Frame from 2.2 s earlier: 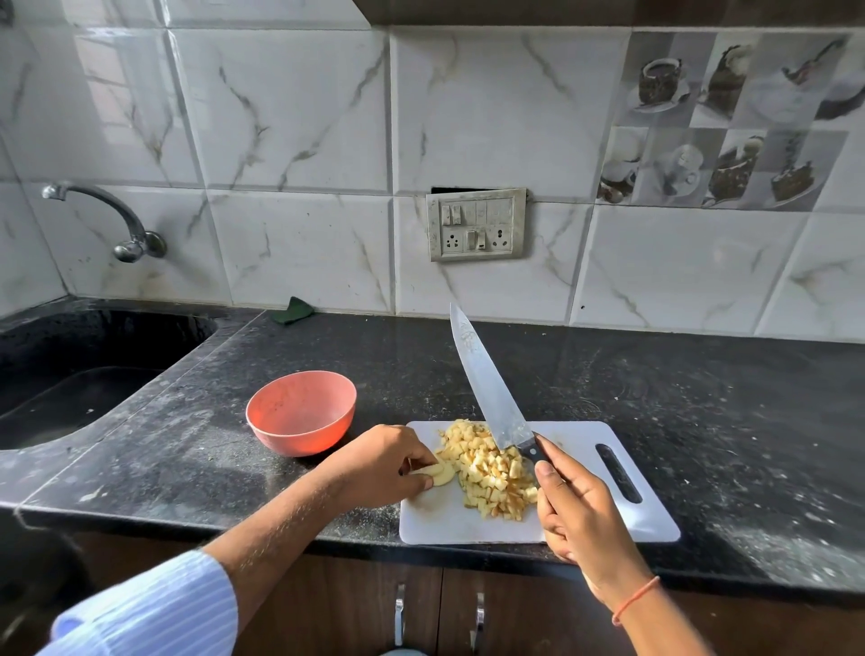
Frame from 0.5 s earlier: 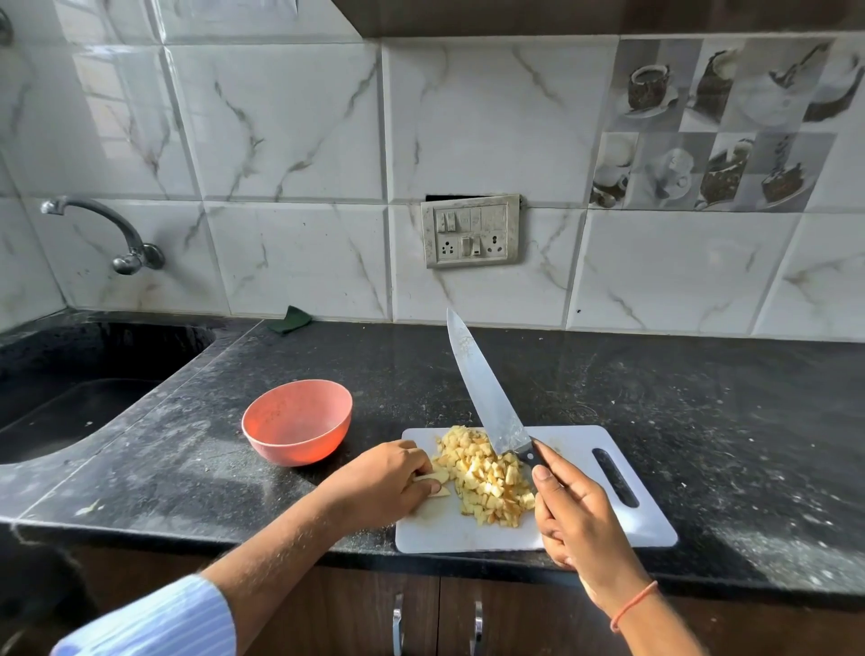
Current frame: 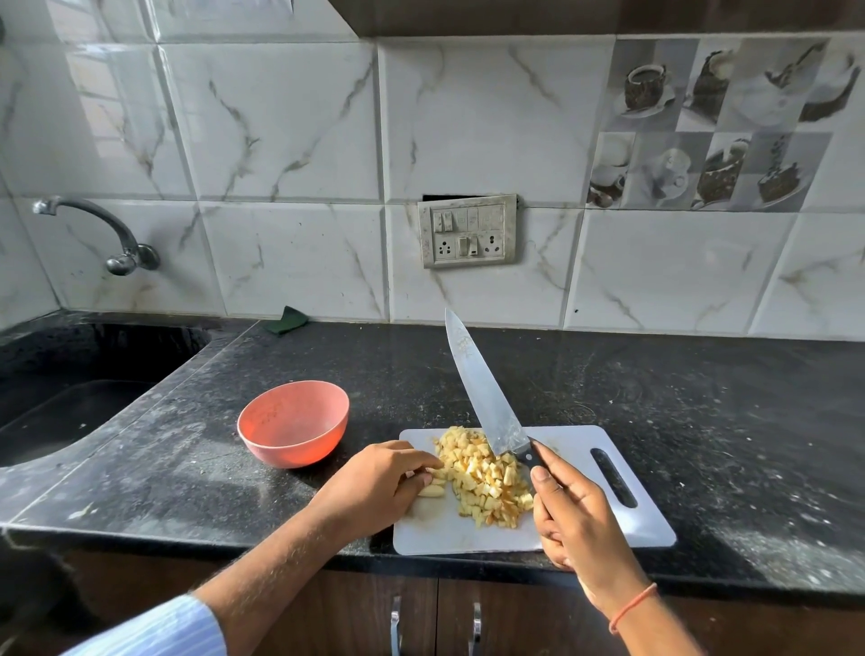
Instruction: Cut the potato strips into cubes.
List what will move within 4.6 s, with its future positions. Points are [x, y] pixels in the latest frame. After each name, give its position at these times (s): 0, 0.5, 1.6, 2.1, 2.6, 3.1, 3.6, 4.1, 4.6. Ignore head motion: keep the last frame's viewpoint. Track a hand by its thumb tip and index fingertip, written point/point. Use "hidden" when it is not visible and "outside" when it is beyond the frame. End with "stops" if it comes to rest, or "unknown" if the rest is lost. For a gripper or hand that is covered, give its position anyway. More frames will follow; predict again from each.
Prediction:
large kitchen knife with black handle: [500, 421] [500, 421] [455, 491] [446, 480] [454, 483] [445, 494] [446, 496] [428, 489] [437, 487]
left hand: [427, 471]/[442, 459] [427, 499]/[436, 476] [430, 492]/[429, 482] [432, 490]/[428, 481] [428, 491]/[428, 481] [431, 490]/[425, 481] [430, 493]/[424, 486] [430, 490]/[422, 489] [423, 495]/[425, 486]
right hand: [532, 475]/[530, 438] [533, 475]/[529, 436] [480, 528]/[481, 468] [481, 494]/[469, 445] [489, 495]/[479, 446] [473, 516]/[473, 462] [471, 523]/[474, 463] [449, 524]/[450, 462] [462, 523]/[464, 460]

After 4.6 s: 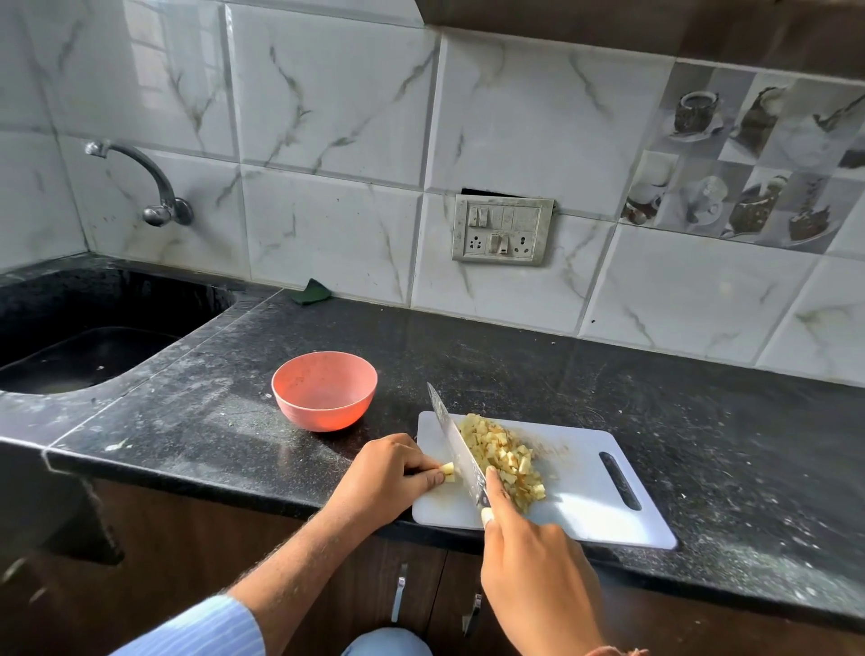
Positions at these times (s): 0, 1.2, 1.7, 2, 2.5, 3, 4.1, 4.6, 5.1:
large kitchen knife with black handle: [466, 464] [451, 477] [463, 475] [514, 437] [541, 425] [539, 425] [469, 470] [467, 459] [455, 472]
small potato wedge strip: hidden hidden hidden hidden [400, 484] [400, 491] [424, 432] [440, 463] [436, 461]
left hand: [443, 472]/[444, 465] [438, 473]/[434, 471] [438, 473]/[437, 469] [441, 472]/[442, 467] [422, 414]/[442, 399] [398, 494]/[396, 482] [411, 439]/[417, 427] [434, 464]/[429, 457] [433, 465]/[432, 459]
right hand: [489, 499]/[494, 443] [470, 507]/[477, 449] [490, 512]/[493, 453] [548, 471]/[539, 438] [571, 468]/[570, 432] [568, 472]/[565, 435] [492, 496]/[495, 449] [491, 492]/[503, 438] [480, 505]/[485, 447]

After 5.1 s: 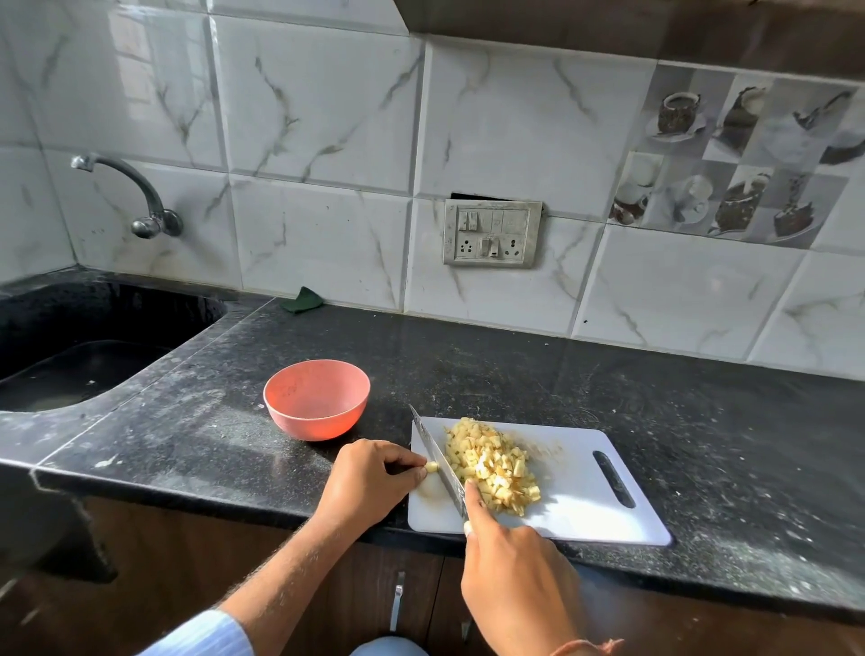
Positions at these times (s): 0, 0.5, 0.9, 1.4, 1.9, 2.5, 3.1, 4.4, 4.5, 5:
large kitchen knife with black handle: [449, 477] [458, 474] [449, 481] [449, 484] [452, 482] [475, 489] [552, 431] [483, 466] [458, 477] [469, 463]
short thin potato strip: hidden hidden hidden hidden hidden hidden hidden [401, 412] [400, 414] [427, 458]
left hand: [428, 471]/[426, 465] [429, 471]/[424, 463] [424, 469]/[422, 464] [426, 468]/[421, 463] [426, 469]/[419, 462] [423, 469]/[420, 463] [437, 441]/[443, 426] [392, 418]/[390, 420] [390, 417]/[389, 417] [420, 459]/[413, 464]
right hand: [474, 510]/[478, 451] [483, 506]/[487, 451] [479, 526]/[474, 457] [470, 519]/[475, 458] [474, 517]/[481, 457] [507, 503]/[501, 462] [587, 472]/[579, 442] [514, 489]/[503, 453] [484, 499]/[481, 457] [499, 492]/[500, 443]

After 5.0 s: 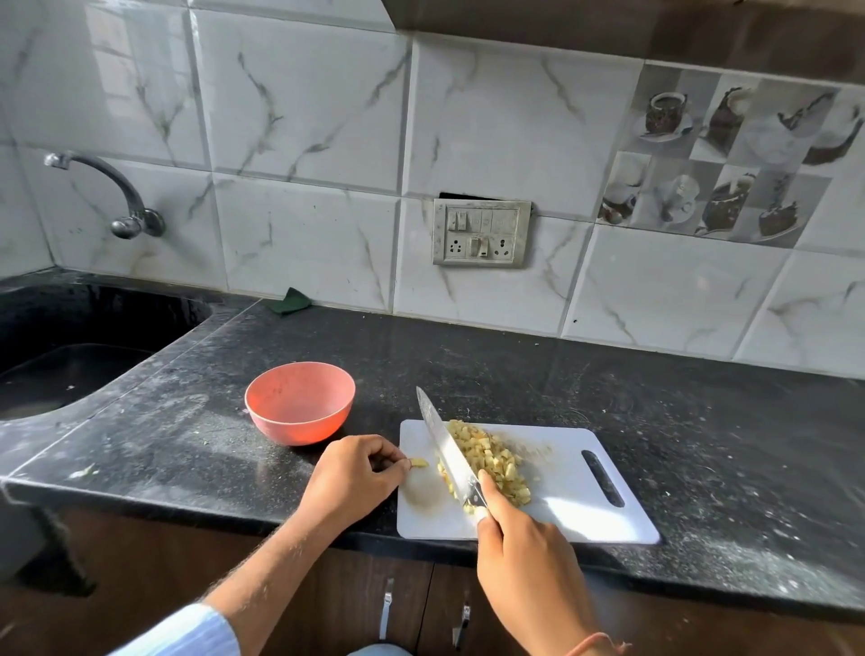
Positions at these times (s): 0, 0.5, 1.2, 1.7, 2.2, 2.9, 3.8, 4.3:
large kitchen knife with black handle: [458, 468] [438, 478] [438, 477] [429, 482] [444, 476] [427, 480] [549, 425] [567, 418]
left hand: [409, 464]/[402, 468] [411, 465]/[405, 473] [411, 463]/[406, 472] [411, 461]/[405, 470] [407, 463]/[408, 468] [407, 463]/[407, 472] [426, 453]/[442, 446] [353, 459]/[357, 454]
right hand: [488, 497]/[490, 447] [461, 510]/[462, 453] [461, 511]/[463, 453] [453, 511]/[457, 454] [467, 505]/[471, 448] [451, 517]/[451, 456] [582, 468]/[574, 434] [595, 463]/[592, 429]

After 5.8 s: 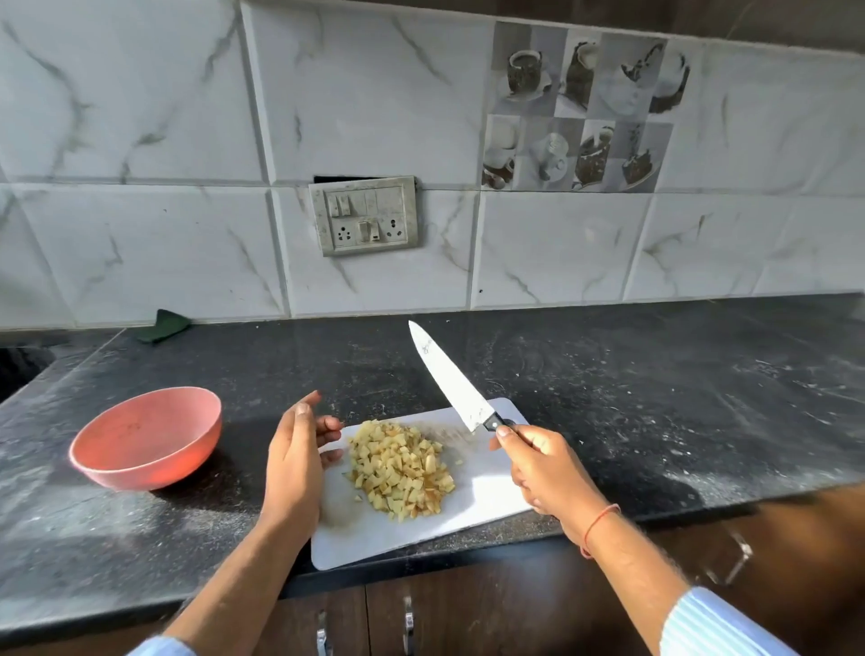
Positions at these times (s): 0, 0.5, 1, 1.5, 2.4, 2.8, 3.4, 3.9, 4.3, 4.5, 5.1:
large kitchen knife with black handle: [472, 404] [503, 425] [498, 402] [509, 399] [513, 397] [517, 394] [520, 395] [515, 423] [489, 446] [482, 453] [484, 425]
left hand: [301, 407]/[320, 395] [375, 415]/[362, 399] [385, 423]/[394, 412] [413, 422]/[426, 414] [450, 425]/[467, 413] [431, 464]/[444, 446] [471, 438]/[471, 439] [453, 419]/[451, 425] [332, 412]/[350, 402] [333, 413]/[351, 407] [333, 415]/[352, 412]
right hand: [502, 427]/[492, 450] [530, 435]/[541, 466] [534, 424]/[521, 439] [540, 422]/[527, 434] [543, 420]/[529, 432] [546, 418]/[533, 429] [548, 419]/[534, 429] [539, 441]/[542, 469] [514, 462]/[505, 439] [509, 476]/[501, 448] [513, 451]/[505, 424]

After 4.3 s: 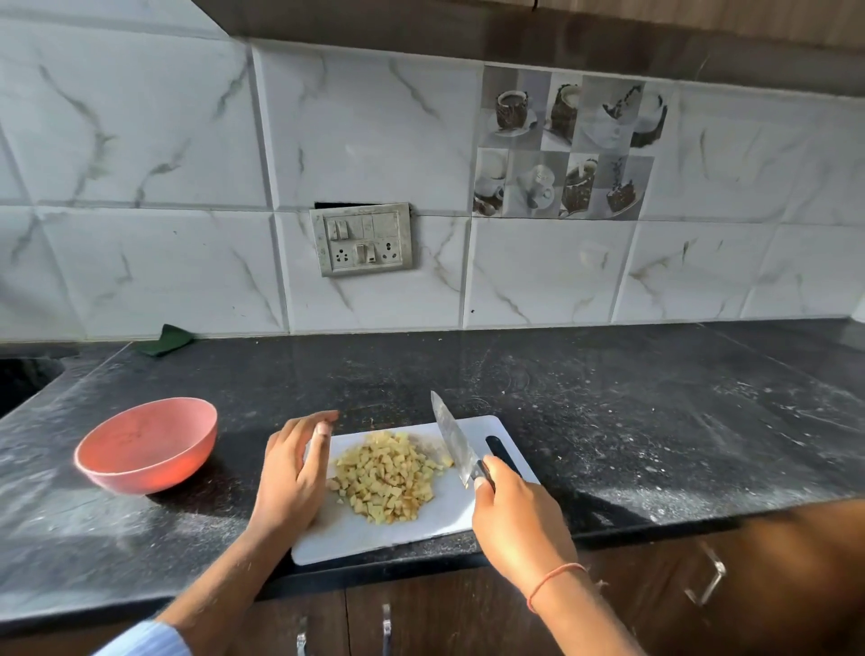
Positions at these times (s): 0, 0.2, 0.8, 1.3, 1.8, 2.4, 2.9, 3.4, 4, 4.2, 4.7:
large kitchen knife with black handle: [465, 457] [458, 464] [461, 437] [489, 450] [474, 444] [515, 430] [530, 442] [534, 452] stops
right hand: [487, 473]/[481, 452] [481, 485]/[477, 459] [486, 462]/[481, 437] [515, 463]/[508, 456] [500, 463]/[497, 437] [534, 449]/[528, 417] [545, 461]/[539, 430] [549, 445]/[560, 464] [497, 420]/[486, 417] [523, 410]/[513, 407] [517, 429]/[514, 424]

